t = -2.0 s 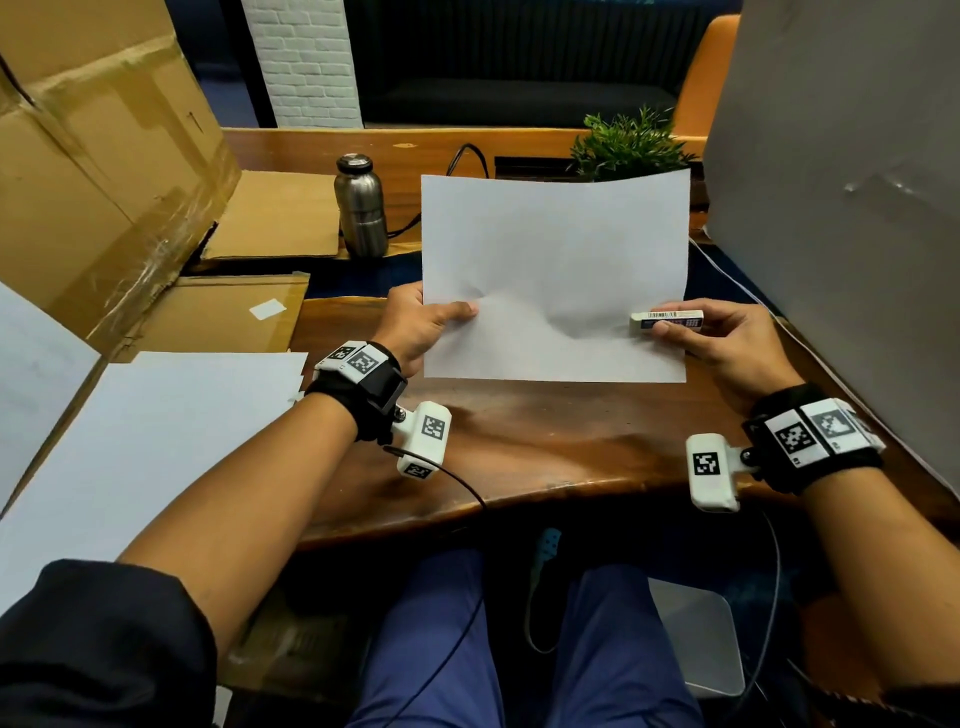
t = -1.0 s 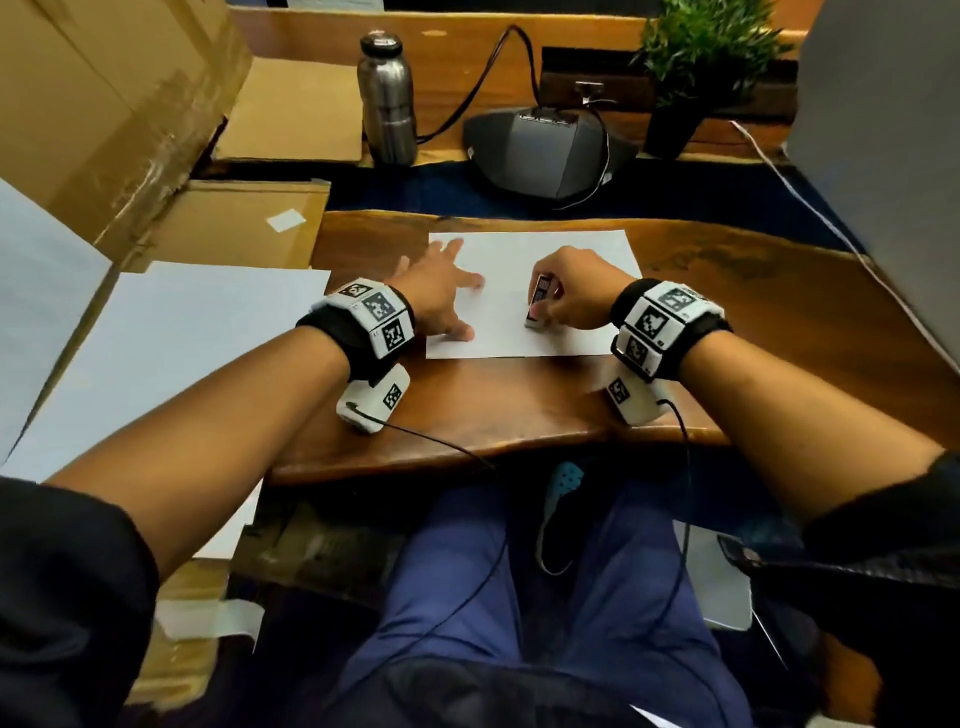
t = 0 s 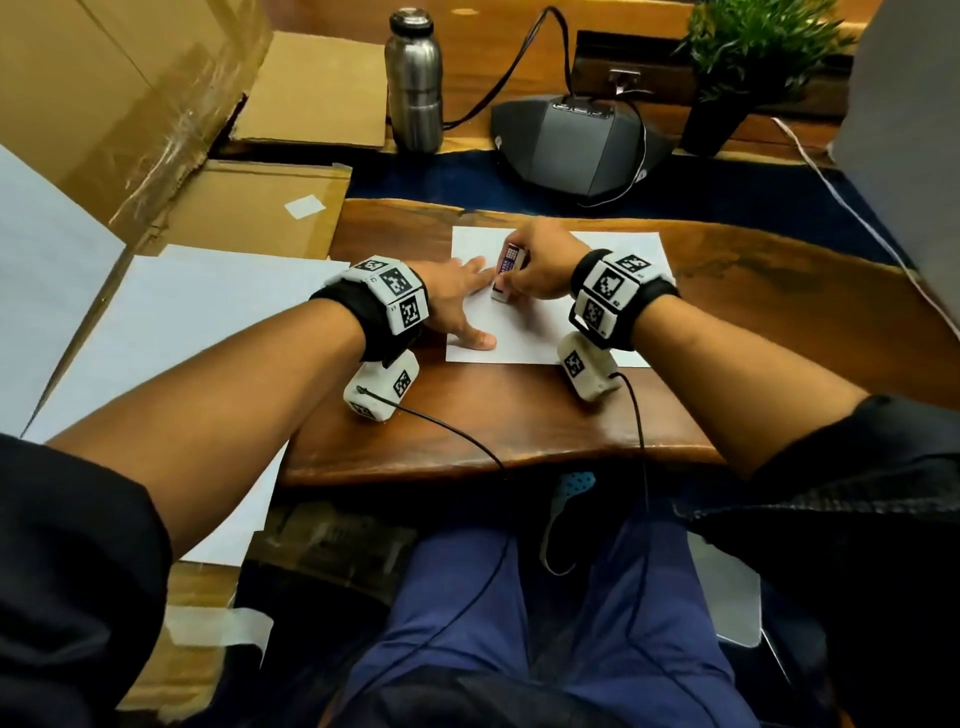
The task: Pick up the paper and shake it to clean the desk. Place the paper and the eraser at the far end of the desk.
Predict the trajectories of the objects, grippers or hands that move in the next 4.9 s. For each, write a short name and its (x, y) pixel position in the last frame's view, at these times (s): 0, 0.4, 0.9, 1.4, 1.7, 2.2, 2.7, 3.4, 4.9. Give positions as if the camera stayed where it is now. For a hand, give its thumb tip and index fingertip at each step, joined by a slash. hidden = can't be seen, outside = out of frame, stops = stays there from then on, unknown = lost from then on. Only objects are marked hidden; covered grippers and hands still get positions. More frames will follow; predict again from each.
white sheet of paper: (555, 300) (554, 299) (565, 298) (554, 291) (555, 291) (683, 155) (751, 135) (800, 204) (768, 218)
white eraser in printed sleeve: (509, 269) (506, 282) (567, 263) (578, 282) (579, 282) (829, 202) (932, 179) (953, 214) (814, 253)
left hand: (492, 343)/(492, 265) (492, 342)/(490, 267) (487, 335)/(488, 259) (521, 261)/(464, 225) (495, 275)/(473, 265) (554, 174)/(571, 153) (628, 150)/(614, 156) (717, 182)/(714, 141) (636, 267)/(584, 230)
right hand: (500, 280)/(505, 269) (497, 292)/(501, 283) (551, 282)/(557, 272) (565, 295)/(571, 283) (563, 295)/(569, 283) (803, 206)/(807, 198) (900, 184)/(914, 159) (917, 213)/(926, 215) (848, 323)/(876, 279)

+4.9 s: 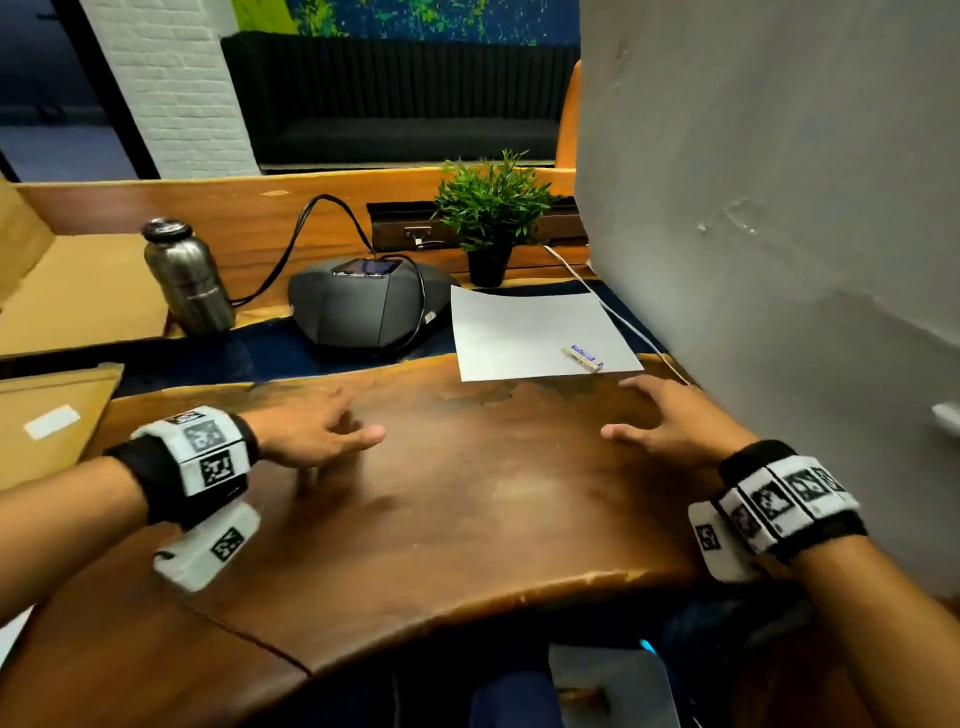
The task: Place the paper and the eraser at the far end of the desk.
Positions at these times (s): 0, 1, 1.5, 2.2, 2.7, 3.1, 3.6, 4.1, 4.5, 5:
left hand: (395, 426)/(363, 388) (572, 554)/(503, 469) (456, 475)/(393, 422) (376, 548)/(294, 487) (540, 576)/(426, 506) (518, 492)/(426, 434) (544, 567)/(445, 480) (491, 608)/(388, 490) (626, 660)/(567, 480) (522, 580)/(425, 481)
right hand: (601, 429)/(618, 380) (668, 502)/(680, 483) (670, 500)/(678, 483) stops

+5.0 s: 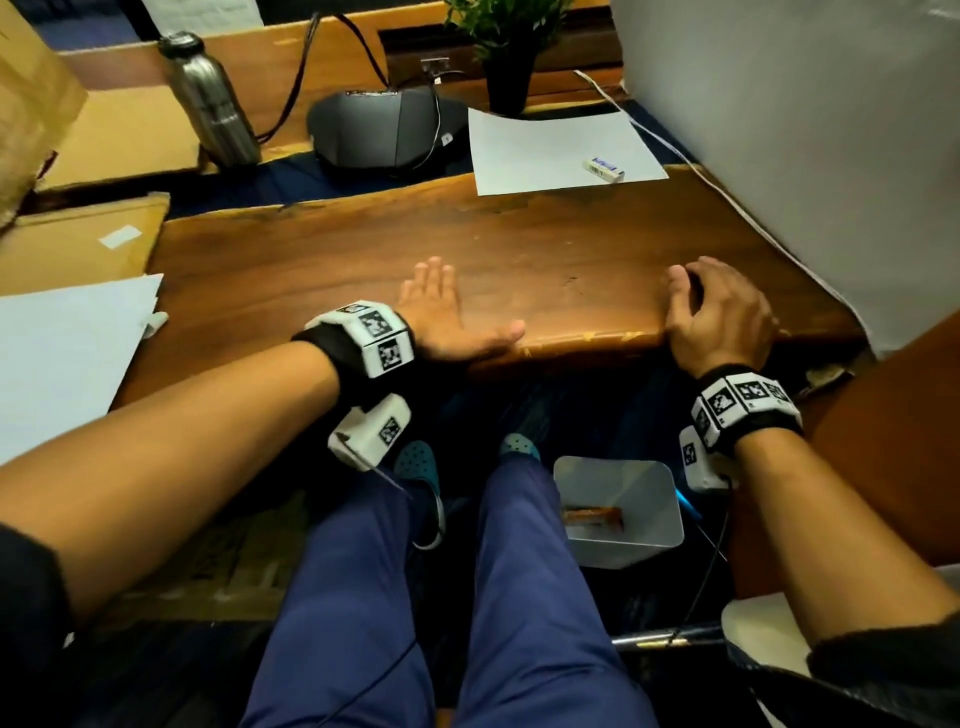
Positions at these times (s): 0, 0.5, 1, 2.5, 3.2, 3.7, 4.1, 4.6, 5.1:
white plastic waste bin: (618, 509) (618, 509) (611, 498) (605, 485) (612, 498) (611, 500) (614, 498) stops
left hand: (524, 320)/(442, 269) (480, 327)/(451, 249) (473, 337)/(468, 256) (593, 389)/(587, 304) (632, 407)/(644, 336) (653, 385)/(656, 344) (647, 374)/(628, 323) (641, 364)/(630, 355) (611, 306)/(572, 247)
right hand: (680, 268)/(690, 269) (665, 289)/(677, 280) (596, 550)/(593, 508) (594, 474)/(572, 459) (593, 462)/(576, 439) (596, 459)/(582, 434) (597, 458)/(586, 442) (599, 459)/(595, 450) (609, 464)/(589, 450)

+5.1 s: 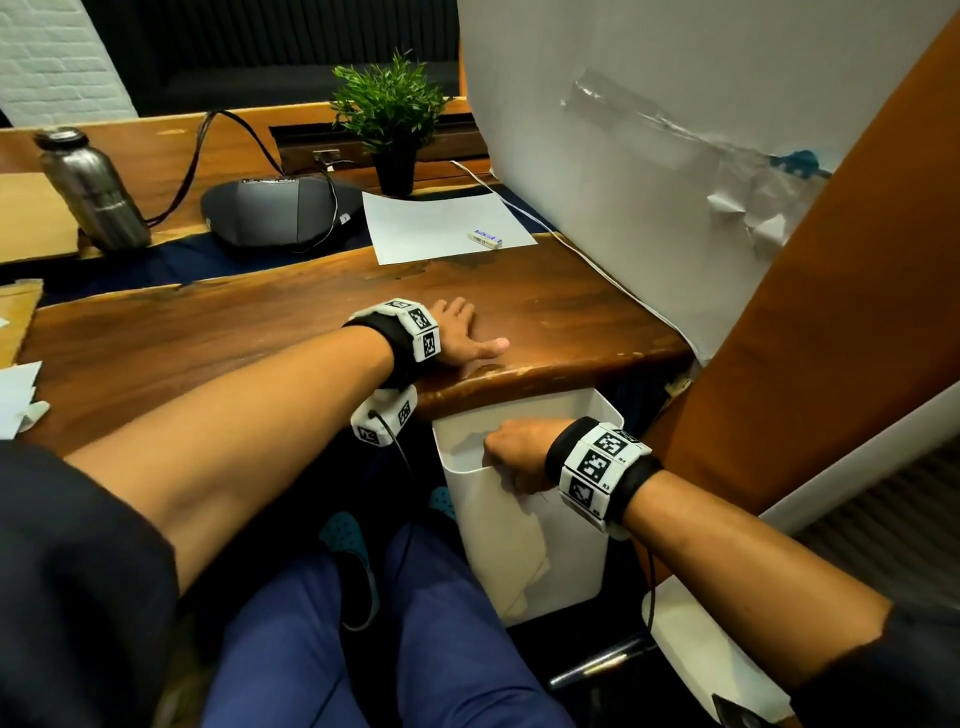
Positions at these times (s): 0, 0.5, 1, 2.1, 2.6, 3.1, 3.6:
left hand: (505, 348)/(467, 303) (542, 347)/(530, 314) (557, 403)/(558, 396) (537, 381)/(529, 365) (453, 396)/(477, 346) stops
right hand: (522, 482)/(504, 474) (522, 490)/(506, 480) (513, 481)/(489, 460) (519, 485)/(499, 467) (522, 531)/(511, 531) (518, 548)/(516, 552) (524, 549)/(522, 552)

